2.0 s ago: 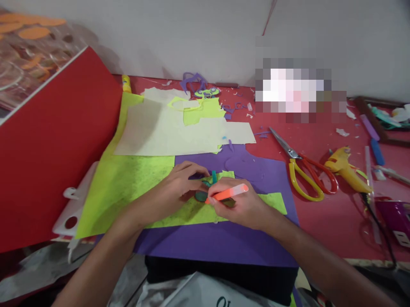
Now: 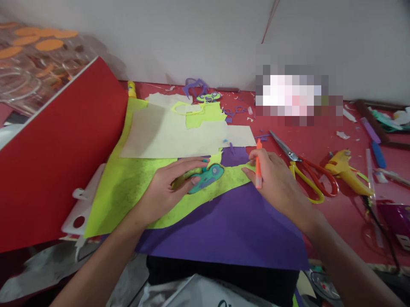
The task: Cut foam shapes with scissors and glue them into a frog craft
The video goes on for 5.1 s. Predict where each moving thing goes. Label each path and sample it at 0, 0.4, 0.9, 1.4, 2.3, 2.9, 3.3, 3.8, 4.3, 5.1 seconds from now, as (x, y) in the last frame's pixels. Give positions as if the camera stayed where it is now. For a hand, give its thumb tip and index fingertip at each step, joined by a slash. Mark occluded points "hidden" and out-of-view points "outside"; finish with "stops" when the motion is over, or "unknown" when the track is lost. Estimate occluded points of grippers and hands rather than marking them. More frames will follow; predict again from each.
orange pen: (259, 164) (263, 162) (291, 171) (298, 197) (290, 199) (242, 208) (237, 207) (238, 209) (241, 210) (265, 156)
teal foam frog face: (206, 177) (208, 178) (210, 178) (218, 187) (187, 153) stops
left hand: (199, 179)/(207, 167) (198, 181)/(208, 169) (199, 183)/(210, 167) (210, 200)/(225, 176) (198, 184)/(210, 184) (205, 201)/(208, 199) (205, 200)/(207, 201) (204, 201)/(206, 200) (204, 200)/(206, 201) (217, 135)/(222, 136)
right hand: (247, 169)/(250, 161) (251, 167)/(254, 158) (267, 173)/(276, 164) (277, 201)/(285, 195) (287, 199)/(255, 179) (232, 199)/(226, 195) (228, 201)/(223, 195) (230, 199)/(226, 197) (233, 197)/(231, 198) (251, 147)/(247, 141)

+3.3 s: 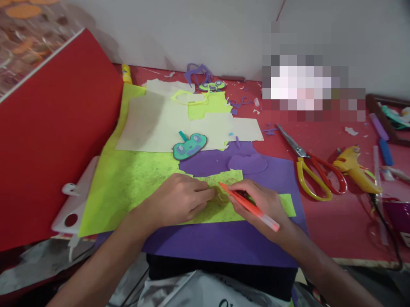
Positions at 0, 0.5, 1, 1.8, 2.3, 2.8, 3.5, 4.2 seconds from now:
orange pen: (249, 206) (250, 208) (253, 209) (291, 151) (255, 139) (216, 128) (224, 133) (224, 133)
left hand: (209, 197)/(211, 197) (208, 197)/(210, 197) (208, 196)/(210, 198) (223, 127)/(229, 128) (241, 147)/(229, 139) (211, 130)/(209, 125) (238, 161)/(232, 162) (238, 155)/(227, 157)
right hand: (234, 198)/(228, 192) (236, 196)/(231, 193) (239, 194)/(237, 195) (262, 140)/(257, 134) (248, 148)/(241, 132) (285, 133)/(279, 125) (261, 137)/(247, 130) (306, 175)/(311, 160)

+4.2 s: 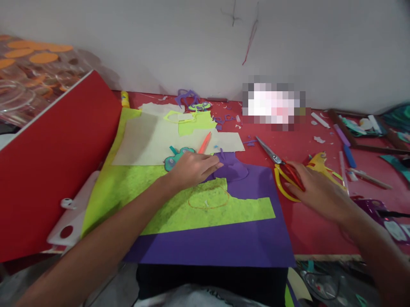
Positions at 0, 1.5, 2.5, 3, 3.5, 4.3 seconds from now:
scissors with red and yellow handles: (284, 169) hidden (294, 202) (293, 205) hidden hidden
left hand: (220, 165)/(213, 167) (218, 187)/(221, 187) (224, 193)/(218, 195) (224, 191)/(221, 194) (224, 191)/(218, 194) (234, 205)/(227, 202)

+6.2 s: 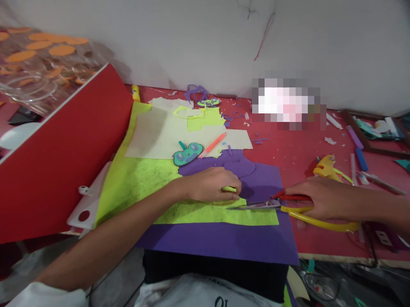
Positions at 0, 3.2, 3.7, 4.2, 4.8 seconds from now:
scissors with red and yellow handles: (288, 206) hidden (270, 213) (267, 212) (264, 212)

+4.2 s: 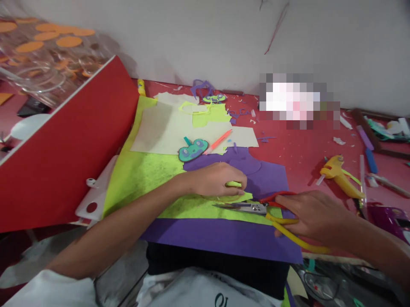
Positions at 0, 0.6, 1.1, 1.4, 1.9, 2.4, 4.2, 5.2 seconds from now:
scissors with red and yellow handles: (271, 211) (269, 210) (267, 208) (263, 208) (263, 209) (258, 208) hidden (258, 216)
left hand: (245, 195)/(239, 194) (245, 195)/(239, 194) (245, 192)/(239, 194) (246, 192)/(238, 193) (245, 190)/(239, 191) (246, 190)/(239, 190) (241, 179)/(237, 179) (239, 175)/(236, 176)
right hand: (272, 223)/(279, 210) (269, 223)/(273, 207) (271, 220)/(275, 201) (264, 223)/(273, 205) (267, 218)/(273, 204) (261, 216)/(270, 205) unknown

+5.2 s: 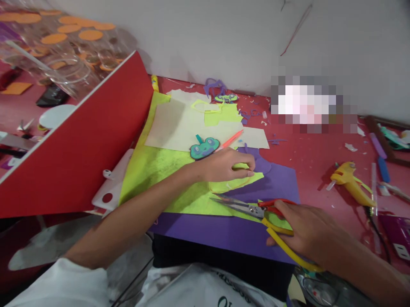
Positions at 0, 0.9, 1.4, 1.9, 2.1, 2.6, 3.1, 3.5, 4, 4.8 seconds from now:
scissors with red and yellow handles: (266, 217) (257, 214) (257, 213) (259, 213) (261, 213) (265, 214) (271, 215) (270, 214) (261, 214) (247, 217)
left hand: (253, 174)/(248, 175) (254, 176)/(250, 178) (252, 171)/(247, 172) (249, 162)/(244, 164) (245, 157)/(241, 159) stops
right hand: (265, 236)/(273, 211) (254, 226)/(266, 213) (256, 223)/(268, 214) (259, 222)/(268, 212) (260, 223)/(267, 214) (260, 232)/(271, 218) (273, 234)/(273, 217) (270, 231)/(268, 215) (258, 229)/(261, 218) (244, 231)/(255, 217)

